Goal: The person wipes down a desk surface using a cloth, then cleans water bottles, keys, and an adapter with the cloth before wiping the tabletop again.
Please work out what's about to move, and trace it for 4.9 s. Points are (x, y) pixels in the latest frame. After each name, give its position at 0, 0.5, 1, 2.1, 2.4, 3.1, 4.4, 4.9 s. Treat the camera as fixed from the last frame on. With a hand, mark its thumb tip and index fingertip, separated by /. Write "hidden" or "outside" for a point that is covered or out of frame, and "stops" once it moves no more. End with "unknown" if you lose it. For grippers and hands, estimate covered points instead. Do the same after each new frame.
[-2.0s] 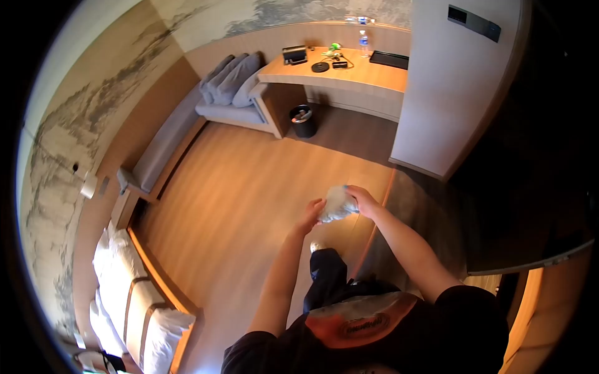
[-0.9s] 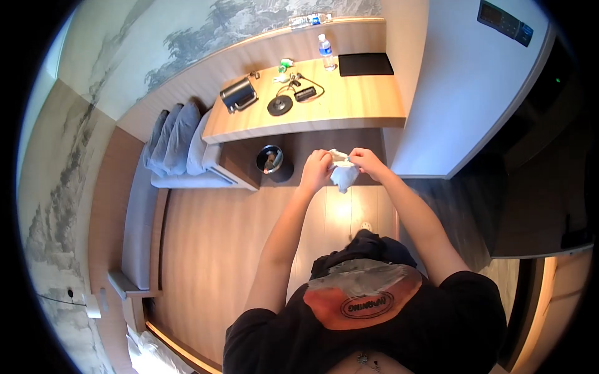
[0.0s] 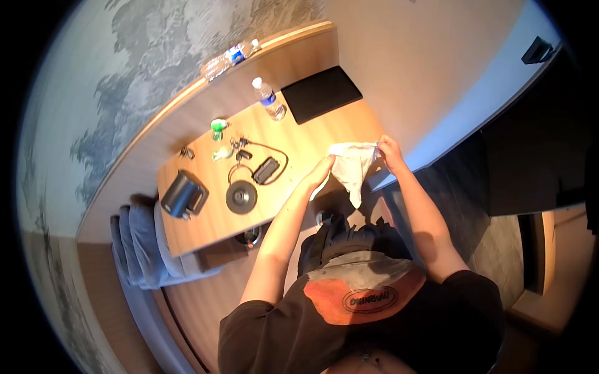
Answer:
white cloth: (353, 166) (337, 142) (332, 119) (348, 131) (358, 151) (357, 120) (382, 152) (370, 123)
left hand: (333, 149)/(343, 151) (320, 121)/(328, 122) (294, 107)/(324, 106) (332, 131)/(329, 129) (344, 138)/(333, 143) (326, 165)/(318, 141) (299, 114)/(294, 120) (297, 95)/(296, 100)
right hand: (377, 145)/(379, 148) (347, 131)/(343, 137) (344, 105)/(332, 107) (368, 121)/(368, 118) (379, 127)/(382, 119) (349, 124)/(362, 107) (362, 162)/(376, 144) (352, 129)/(362, 113)

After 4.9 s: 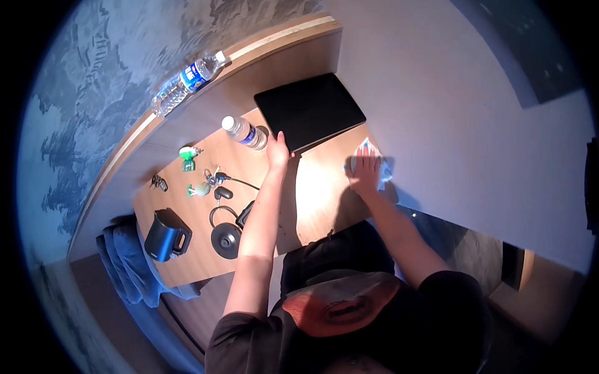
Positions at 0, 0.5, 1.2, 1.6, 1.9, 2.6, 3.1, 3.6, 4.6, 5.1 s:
white cloth: (370, 164) (325, 162) (353, 135) (334, 139) (319, 142) (286, 150) (304, 130) (320, 111) (368, 186) (377, 175)
black rectangular tray: (310, 111) (306, 106) (297, 103) (292, 99) (285, 97) (330, 109) (291, 119) (227, 120) (314, 119) (314, 114)
left hand: (281, 131)/(280, 135) (275, 130)/(277, 128) (272, 140)/(270, 132) (273, 139)/(272, 132) (274, 136)/(265, 129) (312, 178)/(299, 157) (285, 193)/(271, 173) (242, 198)/(234, 194) (282, 141)/(285, 137) (287, 147)/(279, 145)
right hand: (348, 168)/(362, 150) (311, 171)/(311, 153) (336, 123)/(342, 114) (309, 108)/(314, 96) (292, 113)/(291, 96) (285, 162)/(272, 149) (341, 105)/(343, 95) (308, 120)/(306, 102) (366, 176)/(362, 178) (380, 172)/(380, 160)

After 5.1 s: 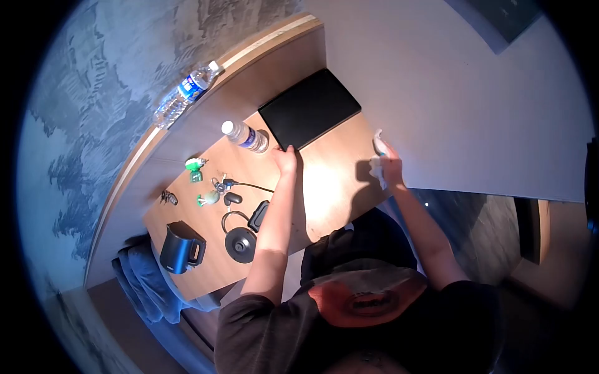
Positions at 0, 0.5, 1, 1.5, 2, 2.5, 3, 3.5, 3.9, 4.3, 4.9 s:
white cloth: (379, 159) (321, 194) (345, 191) (348, 189) (352, 173) (345, 160) (317, 166) (321, 196) (298, 161) (334, 192) (331, 172)
clear water bottle with blue label: (245, 137) (247, 138) (269, 170) (286, 201) (288, 195) (279, 191) (287, 170) (302, 173) (307, 182) (300, 181) (301, 173)
left hand: (289, 146)/(281, 146) (251, 140)/(226, 137) (256, 166)/(242, 159) (282, 198)/(253, 189) (289, 187)/(263, 182) (276, 187)/(246, 178) (279, 163)/(266, 161) (296, 163)/(286, 161) (296, 168)/(285, 162) (283, 175)/(272, 161) (282, 181)/(262, 171)
right hand: (382, 155)/(380, 144) (315, 202)/(306, 198) (369, 169)/(339, 164) (349, 175)/(335, 157) (357, 160)/(342, 146) (363, 155)/(343, 140) (322, 191)/(318, 170) (319, 180)/(317, 158) (306, 158)/(295, 148) (323, 165)/(316, 176) (347, 156)/(336, 143)

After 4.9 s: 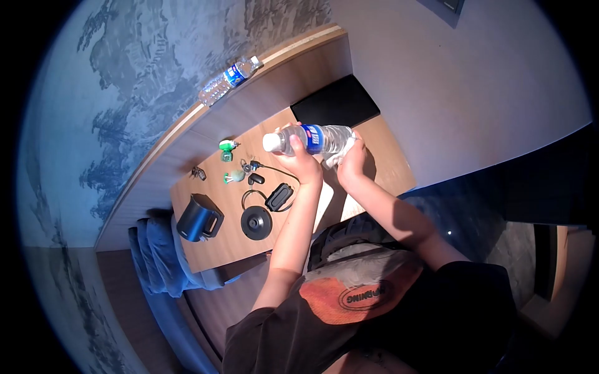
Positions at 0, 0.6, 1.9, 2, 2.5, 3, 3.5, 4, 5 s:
white cloth: (341, 152) (337, 131) (335, 151) (329, 149) (342, 166) (318, 142) (280, 155) (278, 138) (311, 154)
clear water bottle with blue label: (311, 140) (304, 133) (320, 123) (315, 126) (321, 140) (323, 156) (310, 163) (302, 175) (334, 121)
left hand: (291, 135)/(278, 130) (277, 124)/(277, 126) (345, 168)/(318, 132) (338, 162)/(310, 131) (342, 165)/(326, 147) (312, 142)/(301, 129) (290, 145)/(302, 138) (269, 144)/(283, 130) (310, 146)/(316, 144)
right hand: (355, 139)/(347, 128) (321, 164)/(313, 142) (347, 137)/(328, 129) (352, 132)/(328, 129) (329, 131)/(324, 123) (330, 131)/(322, 127) (313, 148)/(322, 127) (327, 195)/(319, 182) (336, 138)/(336, 131)

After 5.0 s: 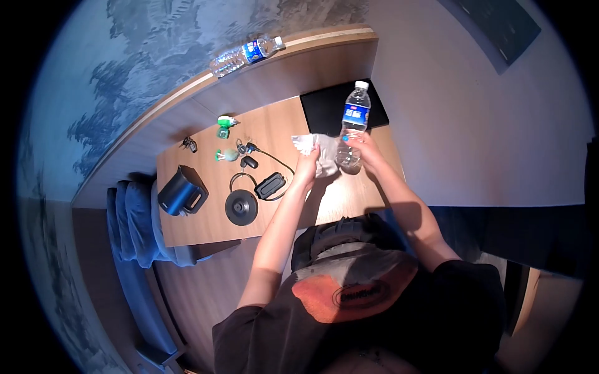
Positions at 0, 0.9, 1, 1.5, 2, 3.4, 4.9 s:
white cloth: (316, 151) (318, 145) (319, 144) (316, 143) (314, 148) (294, 129) (301, 103)
clear water bottle with blue label: (354, 126) (366, 80) (364, 79) (365, 73) stops
clear water bottle with blue label: (246, 55) (246, 55) (246, 55) (246, 55) (246, 55) (246, 55) (302, 134)
left hand: (318, 143)/(323, 142) (315, 136)/(319, 137) (314, 135)/(319, 136) (311, 135)/(316, 135) (307, 141)/(311, 140) (237, 89)/(227, 77) (309, 158)/(296, 150)
right hand: (345, 140)/(346, 133) (363, 94)/(369, 76) (363, 94)/(369, 78) (367, 88)/(372, 76) (363, 88)/(372, 85) (307, 121)/(306, 120) (299, 142)/(287, 121)

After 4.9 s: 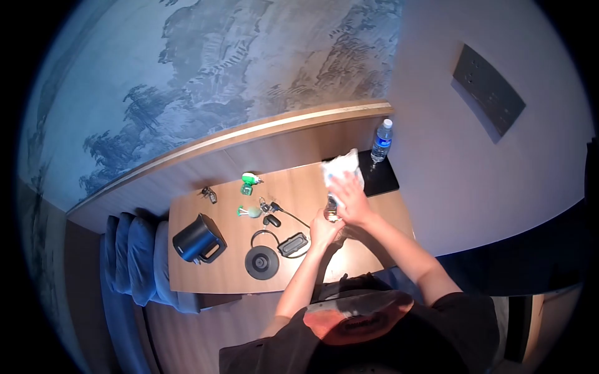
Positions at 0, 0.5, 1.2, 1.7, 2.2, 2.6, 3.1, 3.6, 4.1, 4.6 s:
white cloth: (342, 171) (360, 205) (349, 188) (352, 214) (362, 228) (371, 251) (379, 223) (371, 236) (365, 217) (353, 181)
clear water bottle with blue label: (334, 198) (357, 210) (360, 193) (363, 194) (360, 211) (369, 226) (377, 210) (392, 207) (376, 179) (366, 153)
left hand: (344, 219)/(330, 212) (364, 238)/(348, 233) (366, 227)/(347, 217) (361, 231)/(348, 207) (347, 209)/(366, 209) (373, 239)/(383, 230) (382, 228)/(370, 203) (382, 242)/(379, 222) (374, 215)/(365, 196) (361, 177)/(355, 168)
right hand: (337, 205)/(329, 186) (358, 228)/(354, 218) (382, 173)/(359, 175) (356, 208)/(353, 203) (368, 216)/(360, 213) (380, 196)/(373, 188) (382, 188)/(382, 186) (409, 179)/(406, 174) (375, 195)/(377, 183) (363, 164)/(375, 153)

